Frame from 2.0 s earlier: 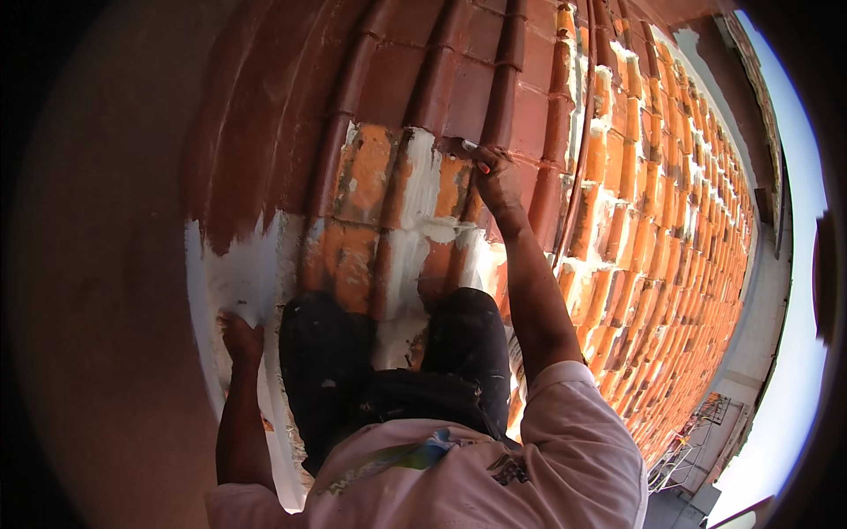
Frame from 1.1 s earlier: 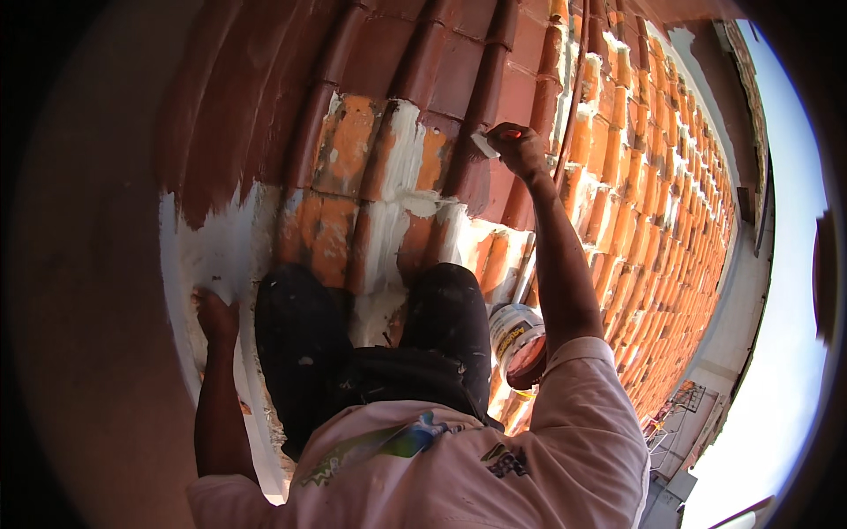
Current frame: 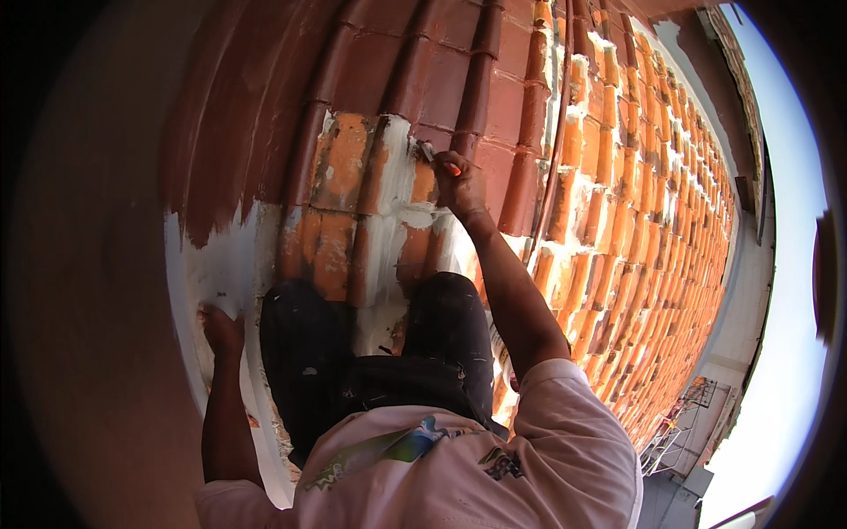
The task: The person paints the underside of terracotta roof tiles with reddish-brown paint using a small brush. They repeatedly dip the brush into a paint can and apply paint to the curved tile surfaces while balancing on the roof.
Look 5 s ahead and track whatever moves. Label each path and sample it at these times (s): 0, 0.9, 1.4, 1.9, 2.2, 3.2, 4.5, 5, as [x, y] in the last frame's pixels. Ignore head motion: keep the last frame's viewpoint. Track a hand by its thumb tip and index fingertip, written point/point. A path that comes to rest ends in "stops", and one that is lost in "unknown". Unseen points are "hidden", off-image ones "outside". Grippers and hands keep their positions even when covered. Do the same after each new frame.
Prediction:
paintbrush with orange handle: [435, 159] [584, 349] [539, 368] [541, 250] [441, 154] [437, 130] [398, 235] [415, 222]
right hand: [437, 160]/[437, 155] [589, 345]/[586, 346] [544, 362]/[542, 371] [558, 265]/[556, 254] [439, 153]/[439, 147] [437, 136]/[438, 134] [393, 244]/[397, 236] [415, 221]/[416, 222]

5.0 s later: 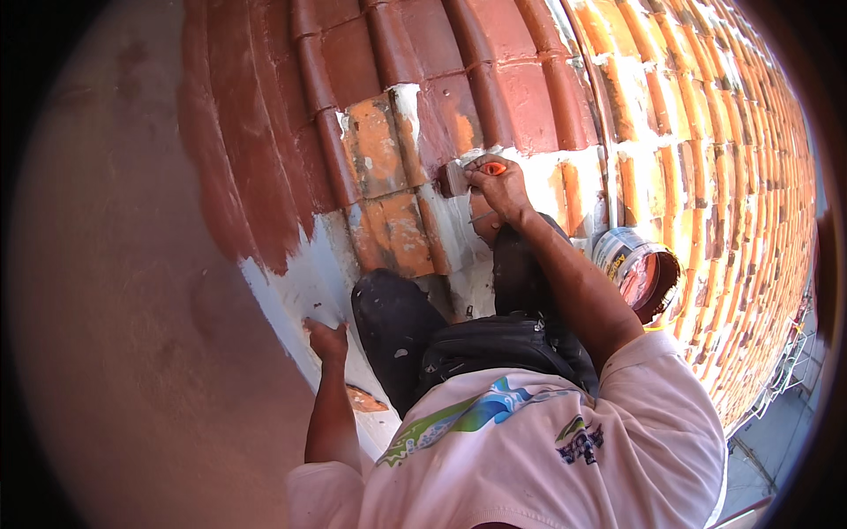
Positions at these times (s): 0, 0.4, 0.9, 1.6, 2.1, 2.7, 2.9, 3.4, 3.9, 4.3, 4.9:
paintbrush with orange handle: [468, 175] [478, 158] [693, 277] [675, 261] [478, 150] [471, 163] [488, 145] [490, 155] [486, 161] [491, 163] [500, 178]
right hand: [467, 174]/[469, 174] [477, 151]/[480, 151] [708, 266]/[706, 263] [695, 270]/[690, 258] [481, 146]/[483, 143] [479, 152]/[484, 153] [483, 150]/[488, 146] [495, 158]/[497, 152] [497, 178]/[488, 167] [508, 203]/[494, 181] [522, 201]/[501, 191]

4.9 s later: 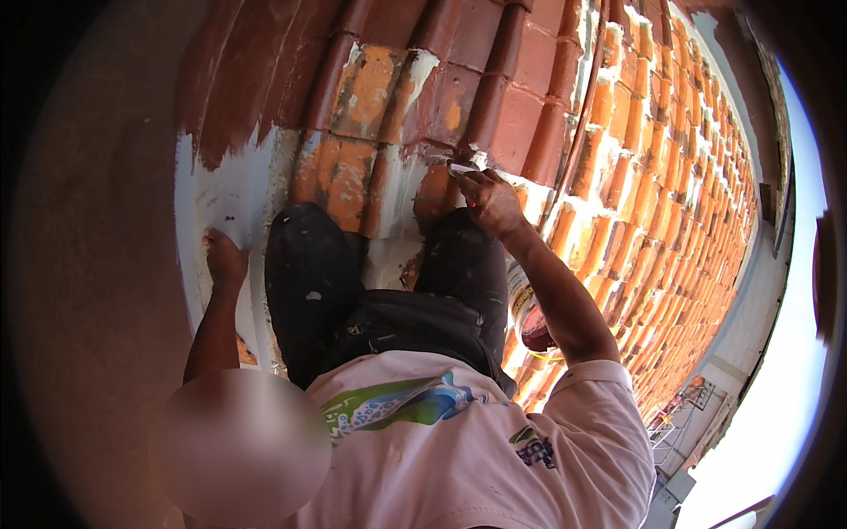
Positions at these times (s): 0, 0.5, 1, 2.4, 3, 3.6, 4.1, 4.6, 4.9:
paintbrush with orange handle: [464, 172] [481, 146] [454, 161] [458, 140] [455, 144] [466, 99] [453, 150] [473, 97] [480, 102]
right hand: [474, 201]/[460, 183] [483, 150]/[484, 146] [461, 189]/[451, 171] [452, 117]/[464, 126] [453, 126]/[466, 142] [468, 77]/[475, 88] [452, 145]/[463, 150] [469, 96]/[479, 96] [481, 104]/[487, 110]

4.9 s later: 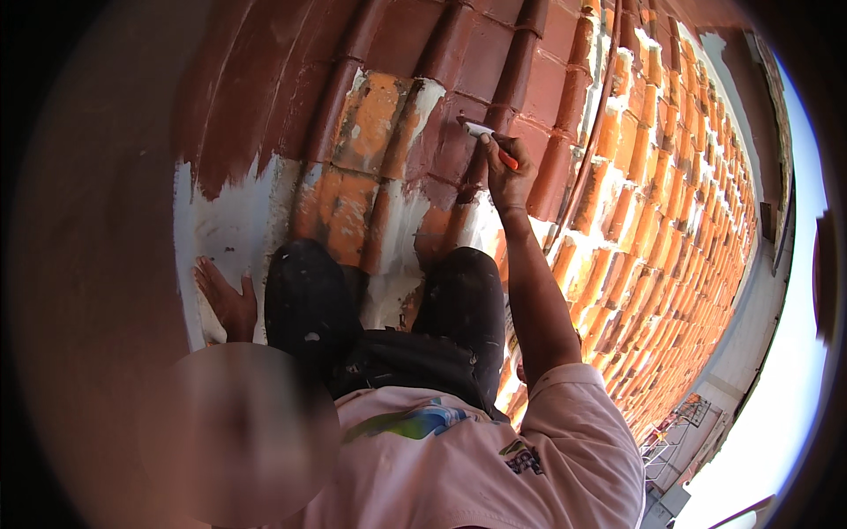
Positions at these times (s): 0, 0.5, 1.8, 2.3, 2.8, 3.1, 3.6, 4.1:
paintbrush with orange handle: [486, 138] [501, 216] [583, 251] [383, 95] [402, 67] [408, 64] [388, 69] [370, 94]
left hand: [242, 276]/[205, 261] [247, 256]/[204, 253] stops
right hand: [487, 140]/[493, 145] [508, 225]/[515, 222] [608, 290]/[601, 271] [385, 90]/[389, 92] [405, 61]/[409, 66] [411, 59]/[414, 60] [397, 66]/[400, 68] [362, 101]/[367, 97]

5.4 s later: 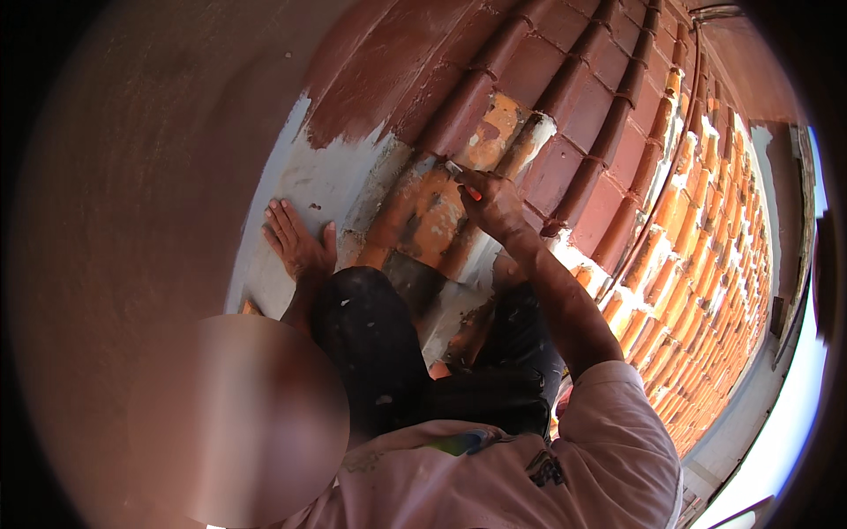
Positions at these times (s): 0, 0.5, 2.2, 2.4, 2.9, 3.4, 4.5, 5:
paintbrush with orange handle: [459, 177] [432, 221] [416, 162] [405, 166] [431, 180] [443, 171] [601, 397] [570, 154]
left hand: [330, 223]/[283, 202] [333, 221]/[285, 201] [331, 221]/[285, 201] [330, 222]/[285, 201] [330, 223]/[285, 201] [326, 221]/[282, 201] [315, 207]/[278, 192] [326, 221]/[283, 201]
right hand: [465, 191]/[459, 178] [442, 242]/[433, 227] [412, 192]/[409, 178] [401, 198]/[399, 183] [444, 195]/[436, 183] [452, 187]/[450, 172] [620, 409]/[613, 401] [586, 165]/[583, 161]

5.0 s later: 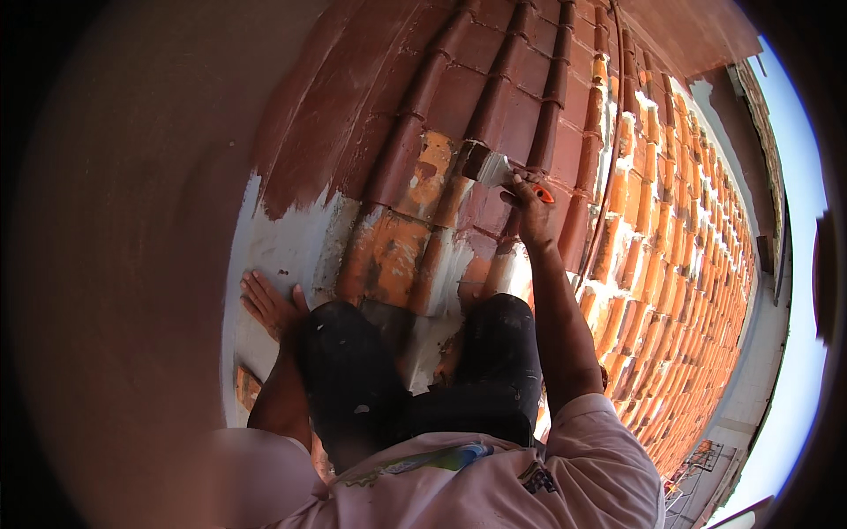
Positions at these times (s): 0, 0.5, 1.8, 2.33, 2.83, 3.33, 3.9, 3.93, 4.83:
paintbrush with orange handle: [503, 172] [443, 145] [491, 146] [494, 186] [500, 167] [475, 206] [469, 220] [471, 208] [477, 228]
right hand: [520, 179]/[518, 175] [454, 154]/[450, 141] [490, 164]/[482, 152] [497, 192]/[498, 185] [503, 162]/[503, 158] [479, 213]/[478, 205] [478, 215]/[474, 209] [482, 206]/[480, 202] [481, 235]/[480, 223]

